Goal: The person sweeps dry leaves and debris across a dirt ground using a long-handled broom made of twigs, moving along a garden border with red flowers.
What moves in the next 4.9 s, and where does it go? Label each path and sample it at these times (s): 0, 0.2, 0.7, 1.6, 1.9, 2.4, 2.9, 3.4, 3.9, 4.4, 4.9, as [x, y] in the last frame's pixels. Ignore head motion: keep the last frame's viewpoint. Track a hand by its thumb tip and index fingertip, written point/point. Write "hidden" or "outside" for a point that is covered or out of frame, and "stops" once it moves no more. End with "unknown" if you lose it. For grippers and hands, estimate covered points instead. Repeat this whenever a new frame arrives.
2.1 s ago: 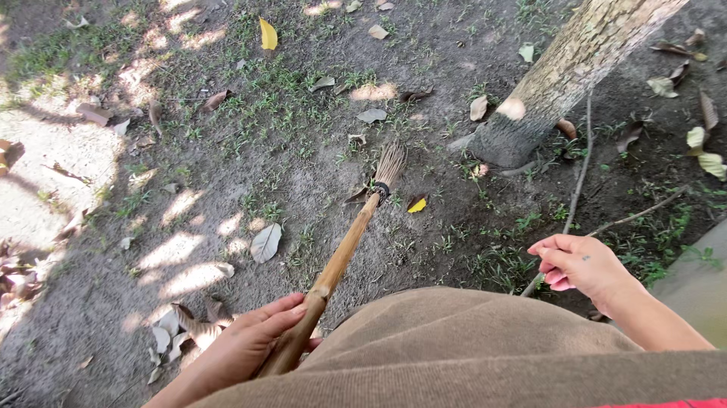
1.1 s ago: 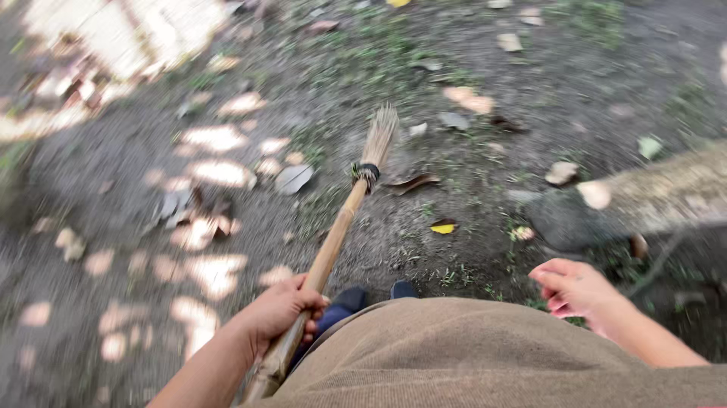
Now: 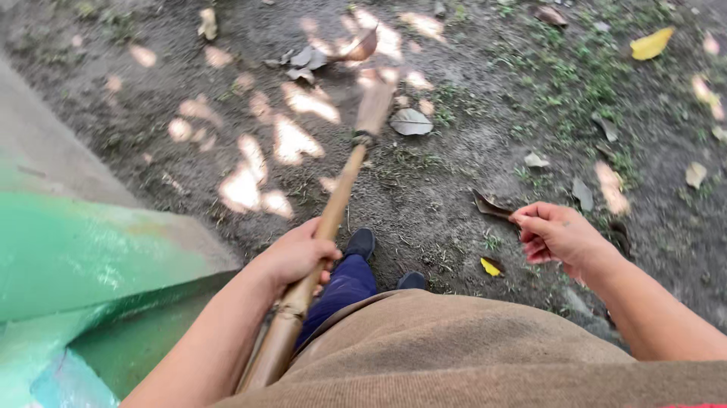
twig broom with bamboo handle: [331, 218] [285, 194] [157, 207] [201, 164] [220, 111] [183, 33] [123, 75] outside outside outside outside
left hand: [336, 253]/[336, 233] [295, 232]/[291, 202] [176, 220]/[174, 219] [216, 180]/[214, 180] [241, 124]/[236, 125] [199, 43]/[187, 40] [142, 86]/[139, 85] [70, 0]/outside [72, 4]/[91, 2] outside outside
right hand: [518, 217]/[517, 224] [476, 175]/[473, 180] [443, 145]/[443, 153] [356, 5]/[354, 20] outside outside outside outside outside outside outside

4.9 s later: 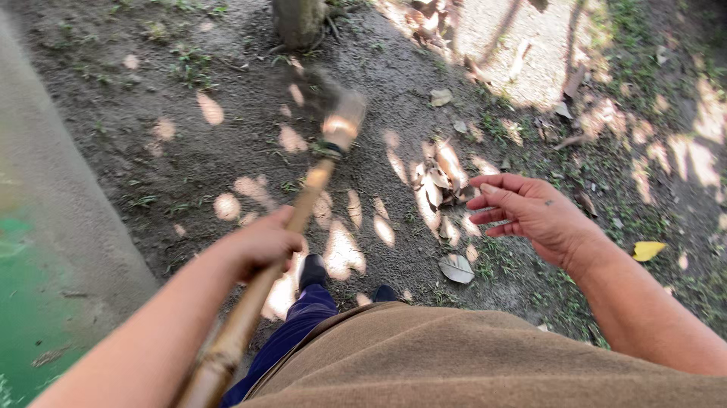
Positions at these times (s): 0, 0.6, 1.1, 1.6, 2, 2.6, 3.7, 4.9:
twig broom with bamboo handle: [298, 221] [189, 178] [362, 174] [416, 106] [461, 48] [475, 1] outside outside
left hand: [300, 248]/[303, 215] [215, 169]/[212, 149] [367, 194]/[369, 174] [426, 128]/[418, 114] [469, 71]/[460, 55] [482, 16]/outside outside outside
right hand: [487, 191]/[473, 184] [536, 193]/[517, 188] [551, 155]/[531, 151] [613, 101]/[590, 102] [645, 45]/[620, 49] outside outside outside

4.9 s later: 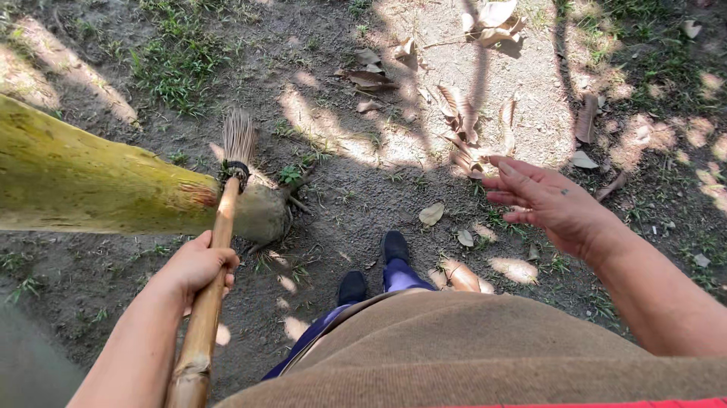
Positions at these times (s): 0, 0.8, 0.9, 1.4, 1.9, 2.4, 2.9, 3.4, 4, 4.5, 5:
twig broom with bamboo handle: [222, 238] [232, 196] [236, 201] [391, 164] [261, 121] [367, 106] [228, 66] [313, 38] [279, 48] [277, 26] [373, 92]
left hand: [238, 261]/[235, 243] [253, 181]/[251, 180] [257, 185]/[257, 188] [401, 186]/[397, 163] [278, 127]/[274, 115] [370, 128]/[373, 114] [250, 59]/[249, 57] [314, 46]/[324, 42] [291, 47]/[297, 47] [292, 16]/[303, 9] [369, 106]/[377, 96]
right hand: [504, 168]/[490, 160] [556, 114]/[542, 115] [560, 116]/[543, 116] [566, 72]/[546, 72] [662, 31]/[620, 45] outside outside outside outside outside outside/[559, 17]

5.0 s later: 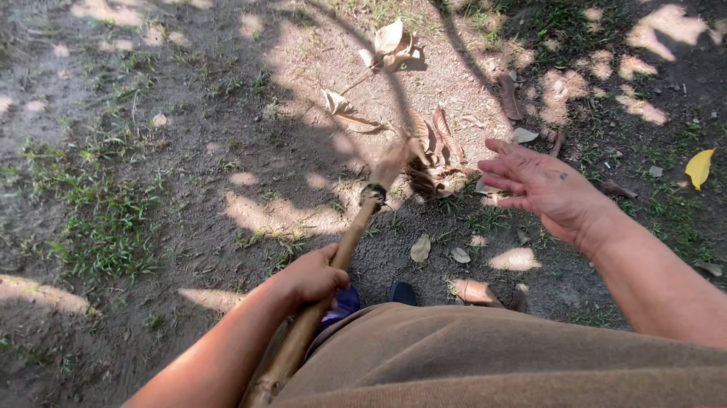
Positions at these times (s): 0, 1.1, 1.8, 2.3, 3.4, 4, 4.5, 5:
twig broom with bamboo handle: [343, 255] [224, 178] [310, 119] [179, 99] [320, 56] outside outside outside
left hand: [348, 279]/[346, 250] [235, 192]/[235, 187] [316, 129]/[318, 105] [206, 89]/[201, 86] [338, 54]/[335, 46] outside outside outside
right hand: [505, 154]/[489, 144] [534, 108]/[516, 111] [456, 24]/[453, 34] [467, 30]/[465, 44] outside/[517, 3] outside outside outside

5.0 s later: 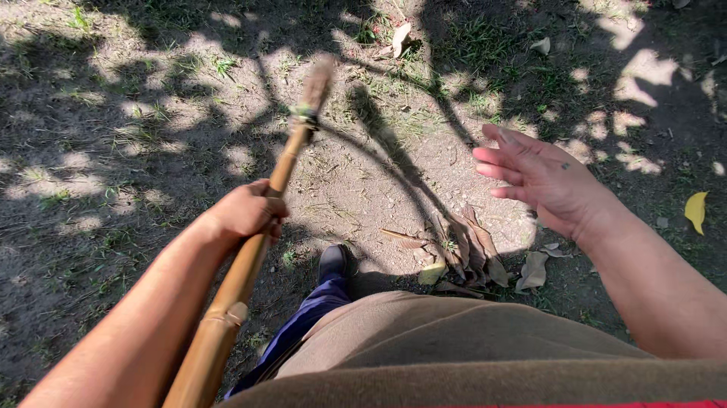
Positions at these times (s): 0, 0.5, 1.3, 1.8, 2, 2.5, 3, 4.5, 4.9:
twig broom with bamboo handle: [264, 227] [243, 221] [289, 95] [445, 84] [372, 49] [390, 42] outside outside outside
left hand: [288, 210]/[285, 200] [262, 206]/[262, 197] [318, 85]/[311, 84] [455, 98]/[446, 84] [394, 49]/[379, 38] [404, 43]/[402, 43] outside outside outside
right hand: [496, 144]/[487, 130] [517, 109]/[504, 112] [606, 51]/[575, 79] outside/[590, 7] outside/[598, 25] outside outside outside outside

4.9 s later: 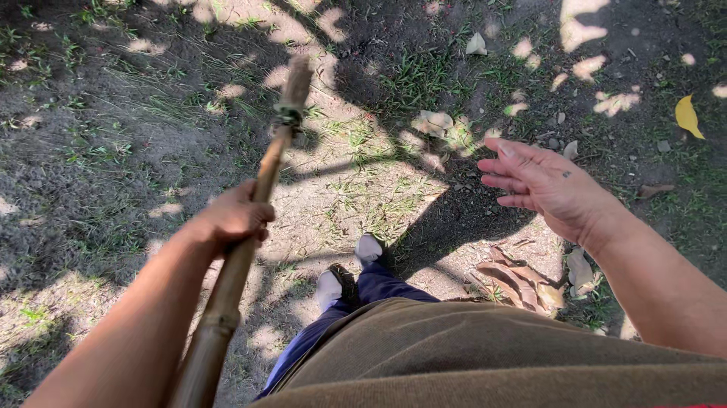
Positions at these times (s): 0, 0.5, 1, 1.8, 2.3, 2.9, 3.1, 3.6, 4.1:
twig broom with bamboo handle: [250, 227] [343, 242] [232, 280] [227, 295] [176, 187] [401, 126] [355, 77] [327, 74] outside
left hand: [276, 216]/[275, 189] [356, 250]/[354, 228] [252, 269]/[248, 247] [247, 285]/[243, 264] [199, 157]/[196, 151] [411, 139]/[408, 119] [371, 78]/[364, 56] [340, 78]/[341, 64] outside
right hand: [504, 150]/[489, 142] [516, 160]/[501, 157] [468, 190]/[458, 176] [432, 203]/[424, 186] [460, 40]/[453, 46] outside outside outside/[531, 20] outside

